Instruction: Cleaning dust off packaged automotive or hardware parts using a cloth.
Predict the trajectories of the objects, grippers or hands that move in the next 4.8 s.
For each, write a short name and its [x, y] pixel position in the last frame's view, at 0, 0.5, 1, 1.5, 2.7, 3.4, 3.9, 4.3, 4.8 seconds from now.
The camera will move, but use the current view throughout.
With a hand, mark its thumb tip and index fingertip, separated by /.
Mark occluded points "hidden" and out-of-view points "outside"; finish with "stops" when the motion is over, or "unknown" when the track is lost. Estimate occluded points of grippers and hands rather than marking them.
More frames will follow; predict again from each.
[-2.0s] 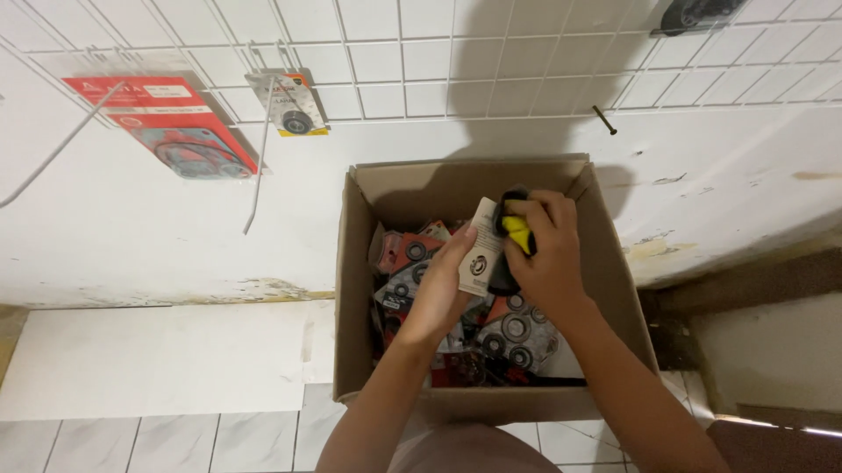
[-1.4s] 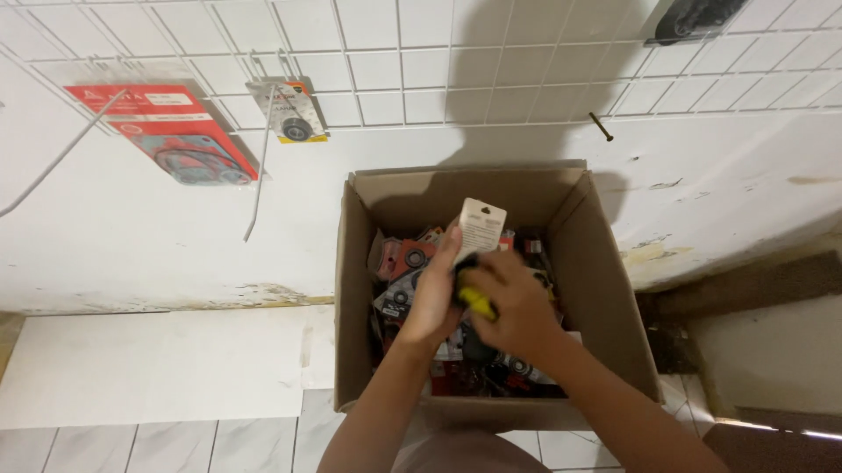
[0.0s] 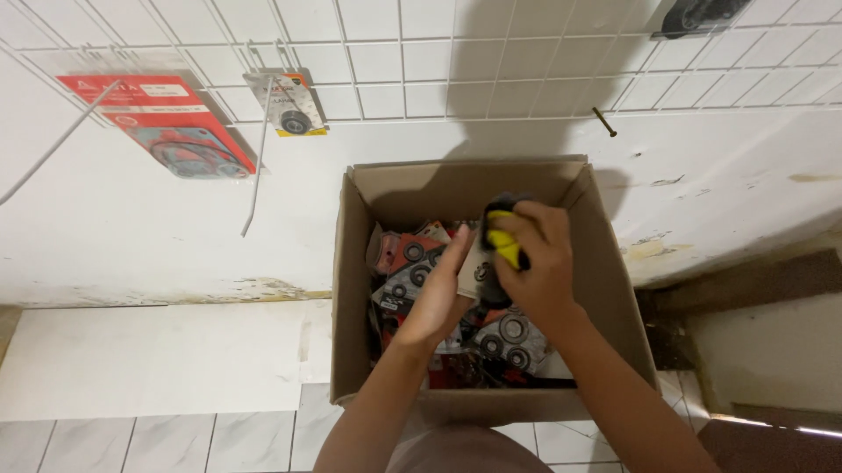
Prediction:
small white carded bearing package: [479, 260] [481, 252] [480, 243] [473, 239] [484, 246] [484, 259] [475, 242] stops
yellow and dark gray cloth: [501, 247] [512, 250] [492, 274] [475, 293] [470, 302] [501, 262] [477, 293] [480, 290] [496, 262]
left hand: [446, 222]/[486, 225] [464, 225]/[495, 221] [459, 219]/[484, 222] [451, 226]/[476, 230] [443, 214]/[480, 221] [476, 210]/[486, 221] [454, 223]/[476, 220] [462, 214]/[459, 202] [465, 226]/[490, 206]
right hand: [502, 241]/[498, 220] [515, 246]/[511, 223] [485, 278]/[486, 253] [472, 297]/[458, 279] [461, 300]/[446, 284] [494, 259]/[495, 236] [471, 296]/[459, 282] [478, 295]/[463, 277] [497, 251]/[498, 222]

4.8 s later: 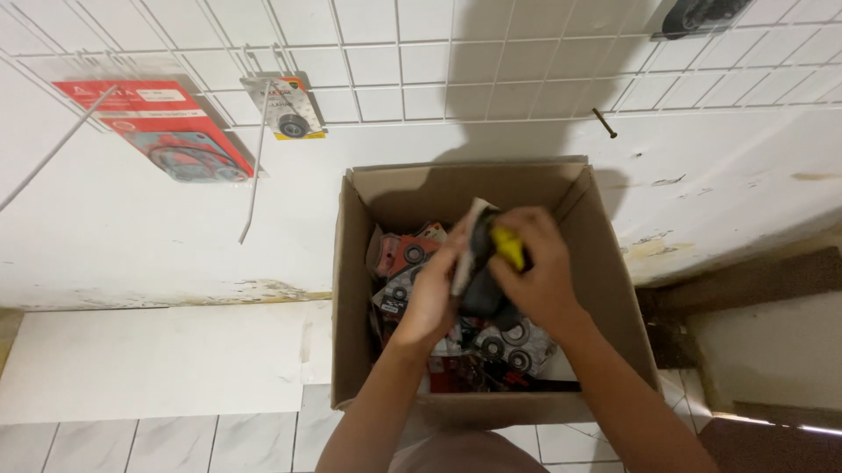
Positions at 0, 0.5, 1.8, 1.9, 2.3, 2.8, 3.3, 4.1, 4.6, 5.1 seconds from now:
small white carded bearing package: [470, 246] [474, 253] [474, 260] [476, 267] [479, 261] [474, 261] [471, 262] [471, 274] stops
yellow and dark gray cloth: [495, 263] [519, 276] [469, 265] [490, 252] [469, 267] [494, 250] [471, 276] [492, 261] [476, 277] [494, 251]
left hand: [462, 228]/[488, 207] [481, 240]/[453, 196] [451, 231]/[472, 231] [463, 237]/[499, 232] [458, 233]/[480, 231] [462, 209]/[461, 223] [446, 218]/[473, 233] [458, 219]/[497, 234] [463, 234]/[489, 240] [474, 239]/[491, 233]
right hand: [495, 252]/[496, 223] [481, 283]/[497, 224] [479, 269]/[466, 264] [498, 243]/[481, 227] [476, 269]/[453, 255] [505, 238]/[484, 215] [477, 265]/[482, 279] [510, 253]/[478, 235] [490, 273]/[468, 265] [493, 257]/[468, 251]

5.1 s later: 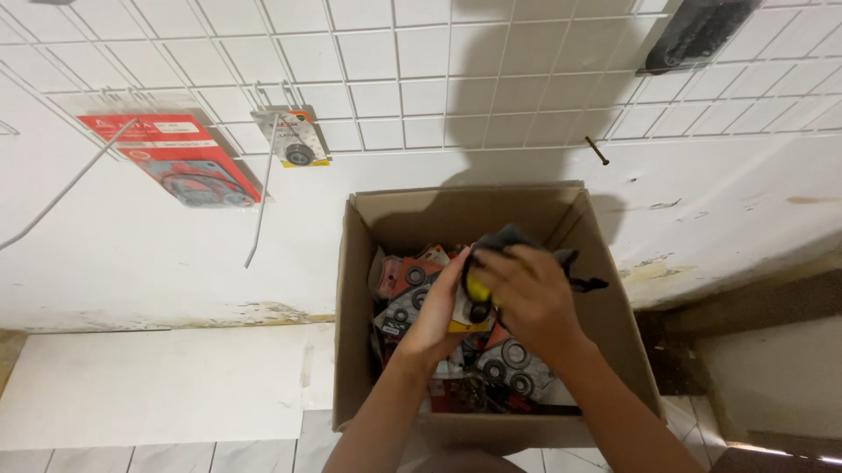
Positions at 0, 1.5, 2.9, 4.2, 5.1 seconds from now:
small white carded bearing package: [474, 292] [474, 282] [466, 268] [451, 261] [475, 281]
yellow and dark gray cloth: [495, 269] [495, 271] [488, 287] [464, 278] [487, 258]
left hand: [476, 257]/[492, 252] [433, 248]/[475, 247] [429, 240]/[471, 213] [411, 237]/[458, 220] [461, 232]/[463, 235]
right hand: [494, 274]/[470, 269] [509, 261]/[484, 242] [507, 281]/[478, 258] [461, 292]/[459, 253] [496, 270]/[489, 252]

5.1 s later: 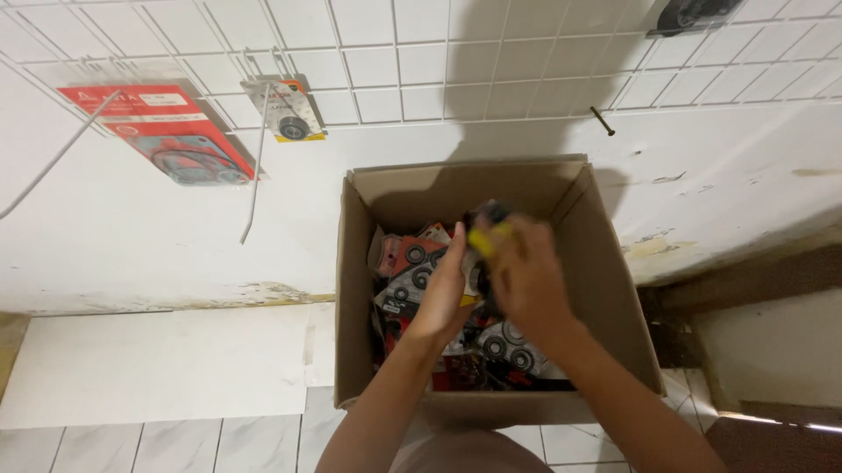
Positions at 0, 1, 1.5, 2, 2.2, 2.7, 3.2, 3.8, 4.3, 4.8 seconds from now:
small white carded bearing package: [474, 264] [442, 238] [468, 244] [467, 244] [475, 262] [477, 245] [473, 237] [466, 218] [475, 230] [478, 214]
yellow and dark gray cloth: [487, 240] [492, 265] [476, 264] [454, 287] [501, 243] [477, 270] [493, 231] [474, 234] [493, 222] [467, 248]
left hand: [460, 214]/[462, 217] [432, 221]/[391, 218] [447, 217]/[478, 207] [439, 211]/[480, 205] [462, 230]/[494, 227] [456, 217]/[495, 214] [457, 209]/[486, 210] [449, 187]/[476, 194] [464, 195]/[489, 201] [454, 181]/[489, 184]
right hand: [495, 253]/[489, 234] [478, 262]/[480, 224] [460, 283]/[469, 240] [449, 307]/[451, 279] [501, 251]/[497, 228] [453, 295]/[456, 261] [488, 236]/[496, 191] [475, 252]/[469, 203] [497, 236]/[495, 192] [473, 274]/[473, 229]

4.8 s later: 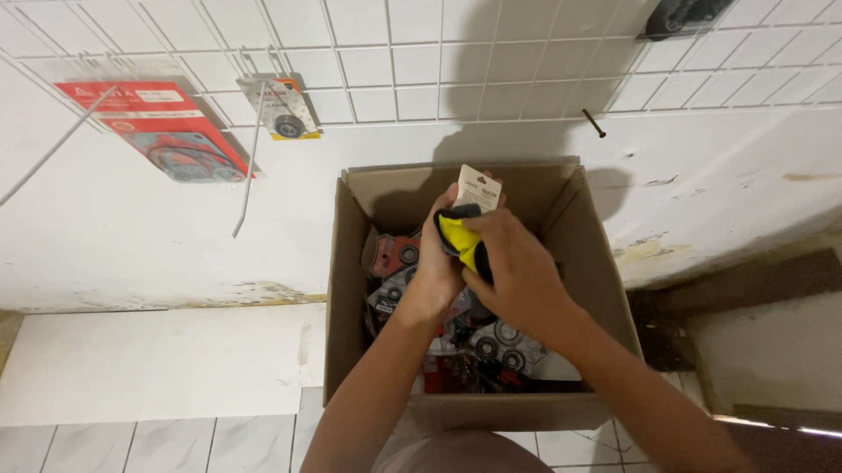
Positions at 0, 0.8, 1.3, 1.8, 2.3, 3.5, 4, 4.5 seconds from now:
small white carded bearing package: [474, 209] [449, 200] [456, 204] [465, 210] [467, 198] [465, 203] [458, 189] [458, 203]
yellow and dark gray cloth: [463, 240] [449, 218] [460, 199] [470, 199] [442, 245] [458, 210] [496, 201] [454, 199]
left hand: [450, 176]/[485, 180] [429, 172]/[457, 176] [438, 178]/[462, 179] [447, 187]/[474, 190] [437, 181]/[482, 165] [449, 203]/[460, 189] [448, 161]/[432, 146] [431, 175]/[454, 166]
right hand: [469, 267]/[468, 222] [449, 242]/[452, 205] [462, 218]/[465, 183] [473, 212]/[473, 181] [443, 271]/[437, 249] [456, 242]/[461, 213] [454, 207]/[485, 160] [470, 214]/[452, 188]

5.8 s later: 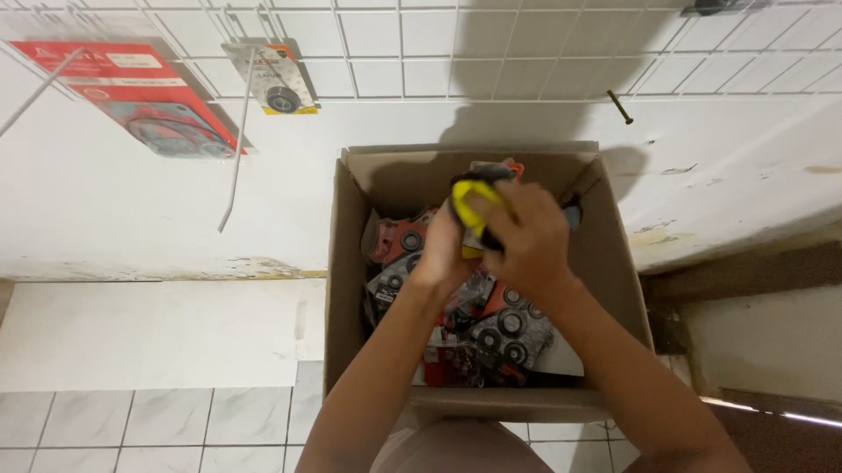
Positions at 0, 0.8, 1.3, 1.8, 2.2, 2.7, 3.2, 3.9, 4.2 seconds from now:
small white carded bearing package: [485, 209] [473, 206] [475, 216] [449, 204] [440, 194] [448, 187] [468, 206] [479, 214] [479, 220]
yellow and dark gray cloth: [478, 206] [471, 218] [482, 205] [472, 229] [484, 216] [470, 221] [479, 202] [497, 185] [488, 200]
left hand: [489, 203]/[496, 183] [446, 176]/[480, 181] [458, 171]/[489, 185] [420, 164]/[468, 167] [405, 162]/[454, 159] [411, 160]/[472, 163] [441, 151]/[492, 162] [464, 150]/[487, 171] [464, 144]/[472, 168]
right hand: [496, 223]/[471, 194] [489, 227]/[458, 221] [483, 214]/[475, 210] [490, 242]/[461, 239] [506, 234]/[475, 221] [487, 231]/[455, 223] [495, 223]/[472, 197] [503, 198]/[493, 178] [497, 215]/[478, 196]

